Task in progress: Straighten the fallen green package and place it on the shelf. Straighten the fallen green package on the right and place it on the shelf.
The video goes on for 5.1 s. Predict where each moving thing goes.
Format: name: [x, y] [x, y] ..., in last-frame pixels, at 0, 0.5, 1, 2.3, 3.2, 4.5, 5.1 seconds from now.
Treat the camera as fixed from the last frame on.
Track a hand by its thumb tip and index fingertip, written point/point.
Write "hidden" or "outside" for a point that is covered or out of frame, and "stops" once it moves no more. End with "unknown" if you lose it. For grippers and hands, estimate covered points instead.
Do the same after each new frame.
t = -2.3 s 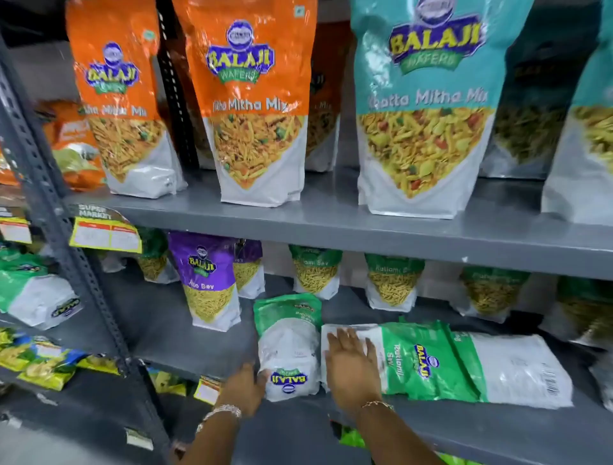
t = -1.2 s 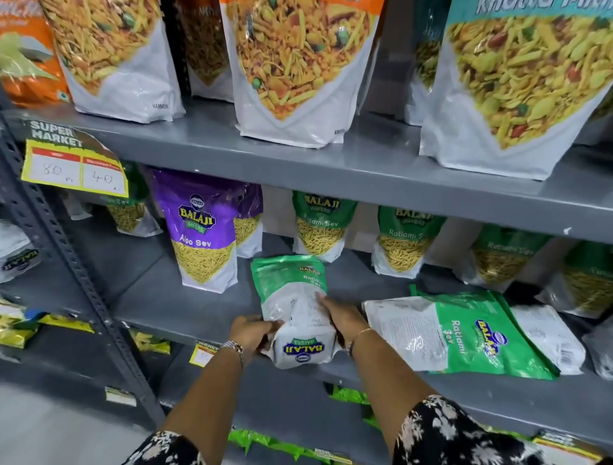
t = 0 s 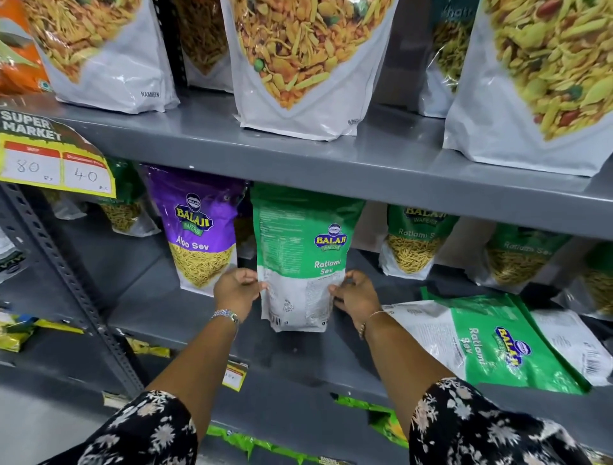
green Ratlami Sev package: [479, 340] [479, 340] [479, 340] [479, 340] [483, 353] [463, 314] [460, 295]
left hand: [266, 285]/[258, 280] [269, 278]/[267, 275] [266, 287]/[282, 273] [269, 303]/[267, 280] [298, 326]/[295, 323] [419, 365]/[346, 313] [446, 367]/[381, 334]
right hand: [329, 293]/[335, 283] [342, 298]/[342, 290] [332, 294]/[333, 302] [340, 299]/[329, 279] [500, 324]/[510, 307] [455, 315]/[463, 298] [447, 315]/[451, 303]

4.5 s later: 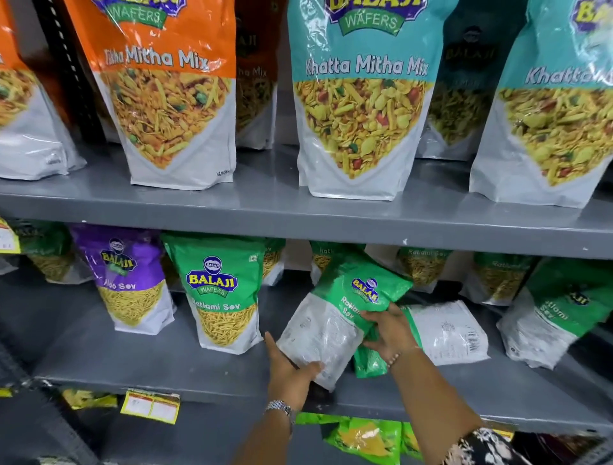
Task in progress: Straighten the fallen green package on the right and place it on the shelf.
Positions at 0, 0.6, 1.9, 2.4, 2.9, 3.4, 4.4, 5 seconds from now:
green Ratlami Sev package: [342, 314] [340, 301] [332, 296] [335, 298] [331, 298] [343, 308] [331, 301] [333, 298]
left hand: [327, 366]/[269, 330] [353, 365]/[303, 345] [295, 339]/[305, 321] [294, 319]/[301, 322] [291, 331]/[297, 334] [307, 366]/[310, 339] [299, 339]/[307, 318] [302, 341]/[306, 314]
right hand: [359, 318]/[369, 302] [350, 319]/[358, 307] [351, 337]/[348, 322] [359, 340]/[361, 335] [369, 331]/[365, 324] [307, 364]/[352, 323] [359, 353]/[348, 326] [358, 347]/[349, 320]

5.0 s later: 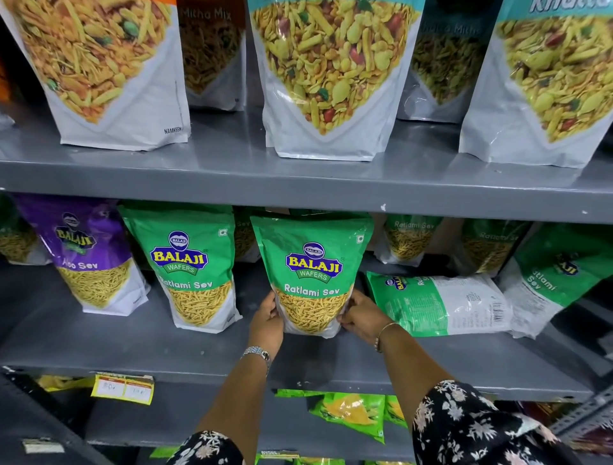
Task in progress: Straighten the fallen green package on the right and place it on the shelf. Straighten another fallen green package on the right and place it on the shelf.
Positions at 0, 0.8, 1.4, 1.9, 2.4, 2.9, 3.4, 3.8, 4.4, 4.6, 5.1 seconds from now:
green Ratlami Sev package: [440, 305] [440, 305] [439, 310] [435, 305] [426, 309] [432, 323] [427, 282] [429, 278] [416, 277] [426, 279] [428, 282]
left hand: [281, 318]/[286, 290] [275, 346]/[269, 322] [384, 353]/[384, 356] [396, 333]/[397, 336] [415, 316]/[420, 324] [409, 330]/[406, 332] [395, 286]/[390, 282] [391, 292]/[393, 287] [377, 305]/[378, 291] [379, 320]/[393, 300] [396, 365]/[416, 331]
right hand: [340, 323]/[331, 296] [354, 332]/[355, 303] [487, 348]/[480, 331] [482, 318]/[472, 292] [455, 280]/[455, 283] [461, 320]/[489, 327] [458, 295]/[467, 289] [453, 309]/[458, 302] [448, 311]/[452, 306] [425, 348]/[437, 334] [410, 335]/[432, 309]

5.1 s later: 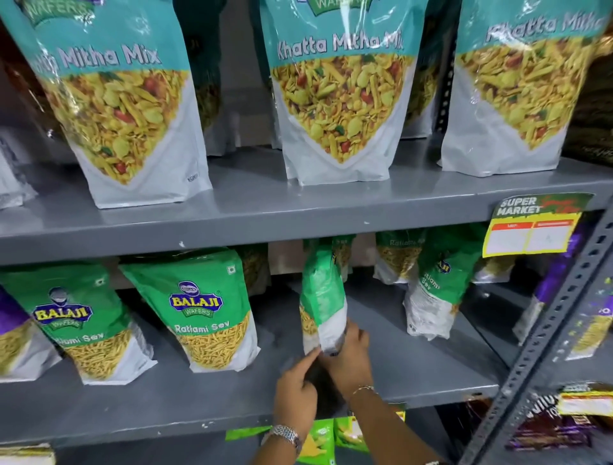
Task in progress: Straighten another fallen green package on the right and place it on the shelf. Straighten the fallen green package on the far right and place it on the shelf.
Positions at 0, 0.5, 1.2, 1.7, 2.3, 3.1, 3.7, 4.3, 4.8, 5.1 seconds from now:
left hand: [301, 389]/[321, 350] [286, 336]/[285, 307] [298, 349]/[297, 311] [294, 360]/[291, 315] [374, 393]/[362, 367] [399, 366]/[403, 330] [392, 355]/[401, 323] [403, 304]/[387, 271] [399, 311]/[391, 282] [405, 338]/[406, 301]
right hand: [313, 355]/[339, 324] [360, 346]/[347, 324] [347, 328]/[349, 309] [342, 333]/[346, 314] [423, 317]/[466, 323] [422, 323]/[451, 316] [449, 326]/[457, 311] [466, 330]/[468, 325] [462, 339]/[464, 324] [453, 333]/[455, 310]

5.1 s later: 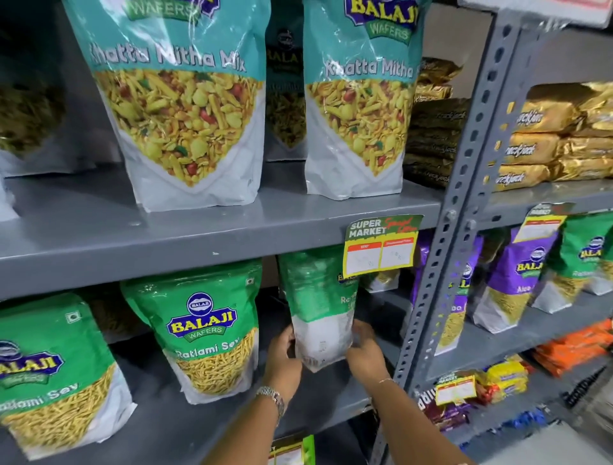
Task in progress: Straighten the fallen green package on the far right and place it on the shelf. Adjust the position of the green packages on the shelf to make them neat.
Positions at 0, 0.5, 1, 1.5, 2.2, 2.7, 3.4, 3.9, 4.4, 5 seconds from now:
green Ratlami Sev package: [322, 307] [331, 306] [329, 308] [328, 306] [327, 304] [335, 314] stops
left hand: [299, 362]/[301, 323] [292, 387]/[323, 358] [287, 338]/[280, 307] [299, 353]/[294, 317] [315, 356]/[296, 322] [325, 373]/[311, 338] [260, 414]/[260, 378] [191, 380]/[184, 349] [199, 404]/[177, 370] [164, 436]/[151, 390]
right hand: [344, 348]/[346, 324] [306, 362]/[350, 345] [354, 353]/[345, 324] [354, 350]/[355, 345] [341, 346]/[355, 321] [340, 365]/[352, 333] [336, 391]/[343, 382] [226, 386]/[245, 351] [229, 403]/[241, 365] [243, 417]/[255, 401]

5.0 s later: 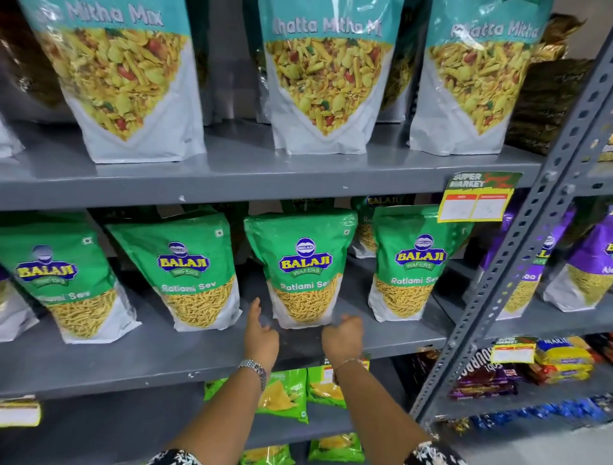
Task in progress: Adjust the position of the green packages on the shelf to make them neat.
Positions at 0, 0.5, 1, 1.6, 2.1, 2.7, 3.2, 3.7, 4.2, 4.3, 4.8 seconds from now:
green Ratlami Sev package: [65, 278] [65, 278] [65, 278] [65, 278] [65, 278] [73, 275] [84, 273] [85, 277] [75, 279] [76, 279] [82, 276]
left hand: [270, 331]/[259, 299] [151, 333]/[136, 303] [167, 336]/[163, 299] [167, 342]/[158, 298] [170, 341]/[164, 296] [59, 349]/[59, 331] [46, 340]/[36, 302] [69, 335]/[53, 308] [61, 338]/[44, 311] stops
right hand: [327, 329]/[336, 320] [213, 323]/[237, 292] [205, 329]/[223, 295] [206, 330]/[226, 298] [210, 329]/[232, 296] [144, 359]/[151, 336] [89, 347]/[123, 306] [79, 352]/[109, 313] [68, 359]/[92, 323] [70, 358]/[94, 322] [85, 348]/[105, 317]

